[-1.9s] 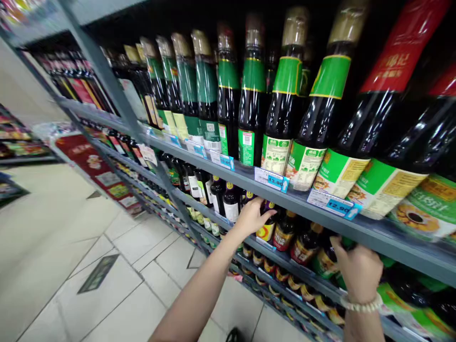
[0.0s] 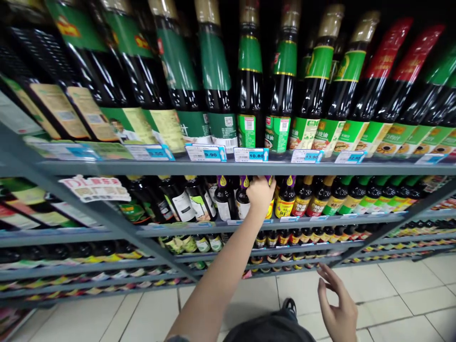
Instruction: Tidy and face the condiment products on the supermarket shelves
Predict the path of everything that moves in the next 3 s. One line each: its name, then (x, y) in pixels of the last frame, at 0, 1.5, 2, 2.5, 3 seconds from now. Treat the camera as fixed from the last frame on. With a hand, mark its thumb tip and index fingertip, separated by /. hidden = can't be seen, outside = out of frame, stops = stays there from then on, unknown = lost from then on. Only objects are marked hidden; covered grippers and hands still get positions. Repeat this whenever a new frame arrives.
left hand: (273, 177)/(261, 180) (249, 184)/(237, 182) (223, 183)/(222, 177) (223, 181)/(218, 179) (218, 182)/(216, 178)
right hand: (322, 283)/(324, 268) (299, 267)/(299, 251) (299, 268)/(298, 254) (301, 262)/(299, 249) (291, 255)/(290, 244)

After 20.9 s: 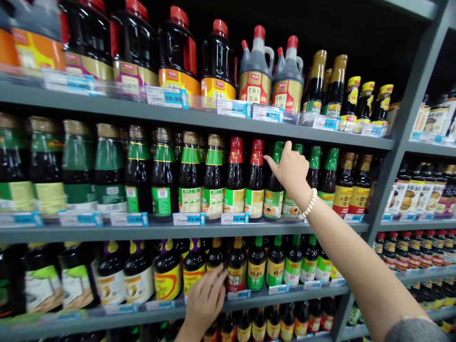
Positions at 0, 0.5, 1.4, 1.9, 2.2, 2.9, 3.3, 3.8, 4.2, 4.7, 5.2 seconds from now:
left hand: (220, 281)/(228, 269) (229, 228)/(225, 210) (240, 167)/(233, 151) (242, 157)/(235, 148) (243, 156)/(231, 148) (240, 156)/(232, 152) (240, 156)/(232, 152) (241, 157)/(233, 152) (244, 157)/(233, 151) (195, 150)/(183, 137) (205, 159)/(188, 154)
right hand: (269, 156)/(285, 150) (272, 160)/(286, 146) (251, 156)/(262, 150) (254, 157)/(261, 153) (248, 154)/(262, 150) (253, 157)/(258, 154) (274, 152)/(285, 152) (270, 159)/(283, 162) (271, 160)/(283, 164) (273, 160)/(283, 163) (275, 160)/(283, 164)

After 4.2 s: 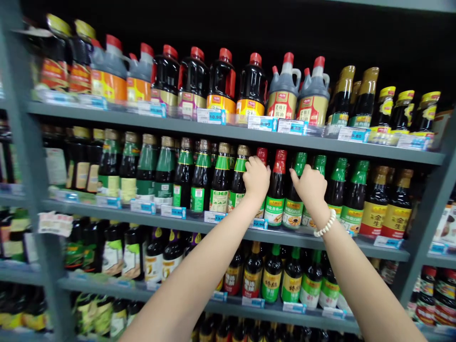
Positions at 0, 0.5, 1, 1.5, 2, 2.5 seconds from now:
left hand: (267, 166)/(258, 160) (227, 159)/(219, 148) (234, 167)/(221, 162) (229, 159)/(225, 152) (230, 159)/(225, 142) (243, 158)/(239, 142)

